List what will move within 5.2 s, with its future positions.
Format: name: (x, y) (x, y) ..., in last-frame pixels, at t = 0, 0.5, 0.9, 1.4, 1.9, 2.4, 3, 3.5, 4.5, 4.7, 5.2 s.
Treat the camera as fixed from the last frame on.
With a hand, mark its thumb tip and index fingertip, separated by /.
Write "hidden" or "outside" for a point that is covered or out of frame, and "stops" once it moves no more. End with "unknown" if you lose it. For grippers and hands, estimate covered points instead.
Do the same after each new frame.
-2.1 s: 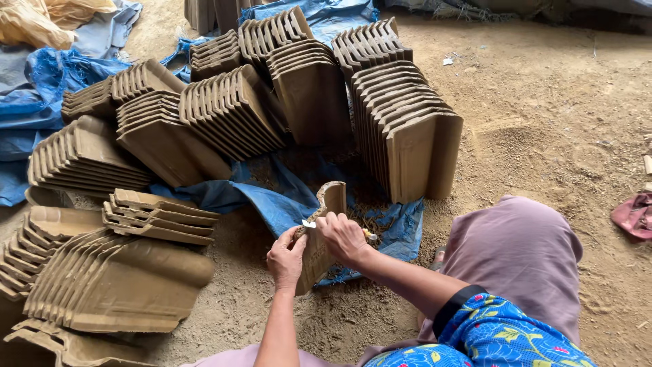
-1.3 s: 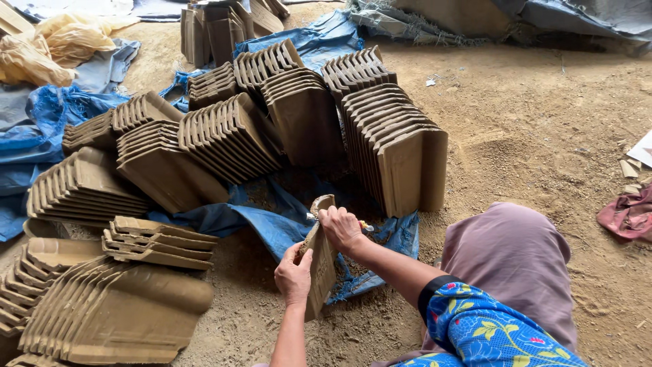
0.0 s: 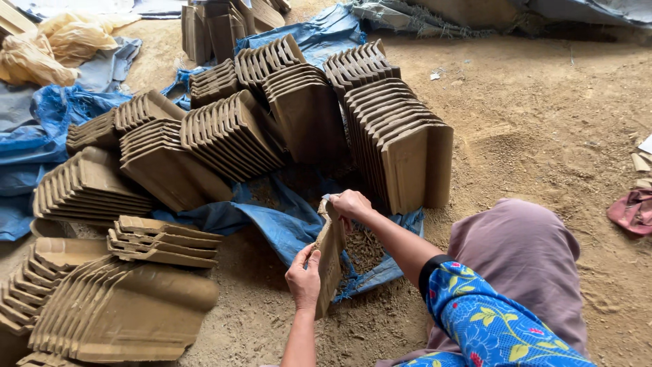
small knife with pink handle: (338, 204) (339, 226) (332, 262) (331, 264) (338, 232) (350, 209) (334, 194) (335, 225) (333, 235) (332, 240) (326, 249)
right hand: (330, 196)/(340, 207) (324, 223)/(336, 235) (311, 249)/(325, 263) (310, 256)/(326, 269) (325, 235)/(326, 231) (338, 204)/(340, 205) (319, 206)/(325, 203) (319, 223)/(331, 225) (321, 237)/(336, 239) (315, 247)/(333, 250) (310, 254)/(331, 255)

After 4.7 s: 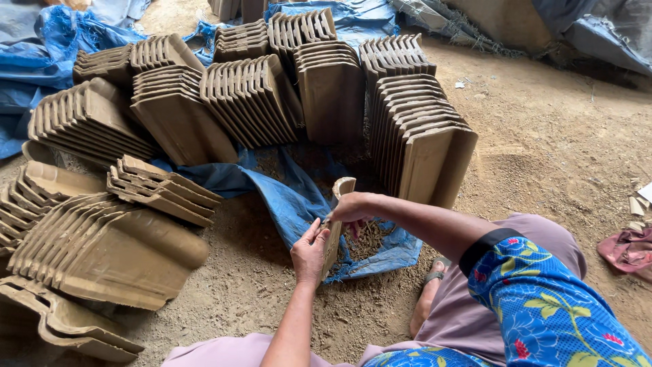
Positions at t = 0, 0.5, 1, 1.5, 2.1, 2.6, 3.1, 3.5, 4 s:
brown clay roof tile: (333, 232) (332, 235) (327, 236) (326, 231) (320, 240) (406, 242) (435, 187) stops
small knife with pink handle: (345, 218) (341, 225) (340, 226) (369, 215) (382, 205) (473, 210) (506, 156) (488, 145) (515, 123)
left hand: (329, 230)/(319, 219) (326, 230)/(316, 219) (318, 225)/(314, 220) (320, 247)/(314, 235) (285, 229)/(282, 227) (381, 239)/(382, 245) (409, 181)/(411, 185) (407, 168)/(410, 172) (343, 198)/(333, 192)
right hand: (328, 222)/(344, 228) (324, 227)/(344, 232) (323, 220)/(332, 234) (358, 217)/(363, 221) (377, 219)/(368, 201) (466, 221)/(465, 214) (504, 156)/(496, 163) (487, 143)/(480, 153) (515, 126)/(501, 123)

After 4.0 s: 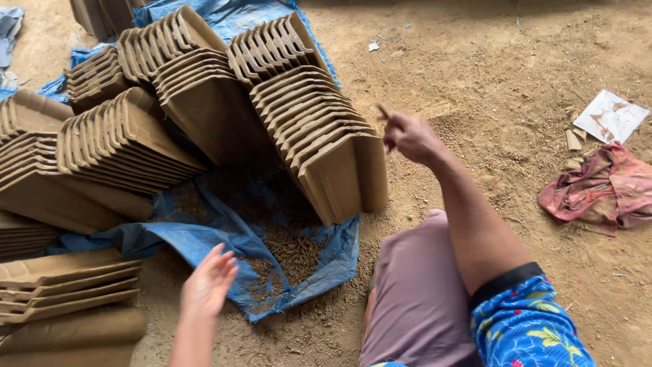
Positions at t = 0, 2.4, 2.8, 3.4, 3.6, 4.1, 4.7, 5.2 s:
brown clay roof tile: (63, 266) (63, 266) (63, 266) (63, 266) (63, 266) (33, 274) (50, 258) (24, 270)
small knife with pink handle: (389, 119) hidden hidden hidden hidden (41, 272) (68, 243) (1, 240)

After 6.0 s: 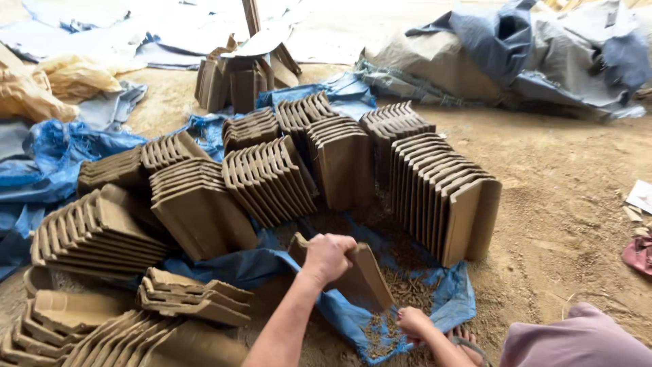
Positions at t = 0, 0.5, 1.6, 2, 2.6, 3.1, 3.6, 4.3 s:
brown clay roof tile: (346, 271) (378, 322) (355, 304) (368, 283) (367, 274) (379, 275) (377, 276) (373, 274)
small knife with pink handle: (390, 316) (365, 248) (370, 287) (367, 297) (374, 277) (394, 265) (391, 271) (369, 271)
left hand: (349, 262)/(353, 252) (368, 297)/(374, 306) (340, 303)/(328, 279) (349, 299)/(340, 273) (345, 292)/(338, 268) (356, 297)/(348, 270) (356, 298)/(348, 272) (352, 288)/(344, 270)
right hand: (400, 321)/(398, 326) (362, 252)/(363, 244) (375, 302)/(376, 298) (364, 298)/(362, 294) (372, 274)/(369, 271) (390, 260)/(388, 261) (385, 267)/(384, 267) (363, 263)/(370, 285)

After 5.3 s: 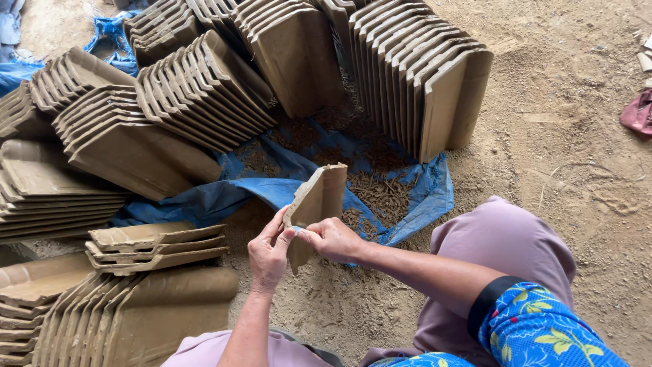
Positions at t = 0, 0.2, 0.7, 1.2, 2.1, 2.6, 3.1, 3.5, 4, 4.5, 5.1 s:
brown clay roof tile: (316, 209) (317, 208) (320, 206) (314, 215) (305, 211) (314, 218) (309, 218) (296, 240) (311, 234) (310, 237) (316, 236)
small knife with pink handle: (306, 232) (303, 225) (305, 219) (325, 177) (278, 226) (341, 181) (350, 186) (339, 231) (365, 222) (358, 219) (353, 214)
left hand: (293, 227)/(288, 207) (294, 226)/(288, 206) (301, 226)/(294, 205) (295, 225)/(287, 204) (263, 225)/(259, 208) (294, 228)/(286, 209) (281, 228)/(275, 209) (296, 230)/(289, 216) (317, 234)/(303, 231) stops
right hand: (300, 233)/(318, 248) (299, 223)/(319, 241) (302, 214)/(320, 228) (321, 171)/(328, 193) (270, 218)/(288, 235) (331, 172)/(331, 173) (338, 190)/(338, 181) (332, 228)/(326, 227) (356, 217)/(351, 217) (350, 218)/(346, 219) (342, 210)/(341, 212)

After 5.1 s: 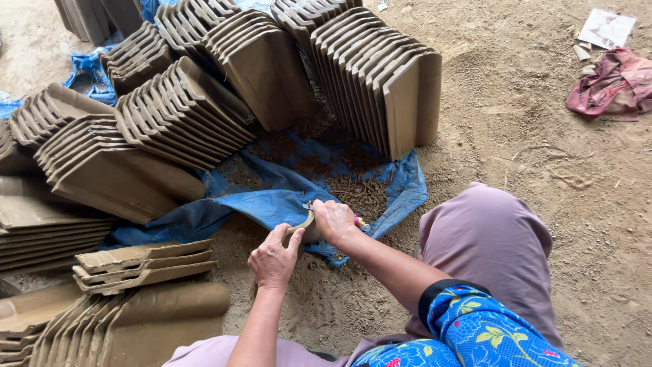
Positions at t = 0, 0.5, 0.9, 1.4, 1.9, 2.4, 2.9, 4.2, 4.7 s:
brown clay roof tile: (297, 234) (297, 240) (297, 237) (298, 235) (284, 240) (285, 232) (283, 232) (276, 234) (276, 241)
small knife with pink handle: (333, 214) (344, 212) (336, 213) (336, 217) (339, 221) (341, 226) (319, 230) hidden (328, 216)
left hand: (302, 232)/(289, 232) (304, 240)/(292, 238) (302, 239)/(289, 237) (303, 239)/(289, 238) (273, 240)/(267, 234) (252, 243)/(254, 237) (270, 240)/(244, 238) (246, 239)/(228, 242) (249, 237)/(236, 231)
right hand: (323, 211)/(323, 213) (328, 212)/(327, 217) (332, 217)/(339, 218) (330, 218)/(326, 219) (329, 216)/(329, 218) (328, 224)/(324, 226) (311, 226)/(309, 227) (364, 237)/(365, 241) (330, 219)/(329, 224)

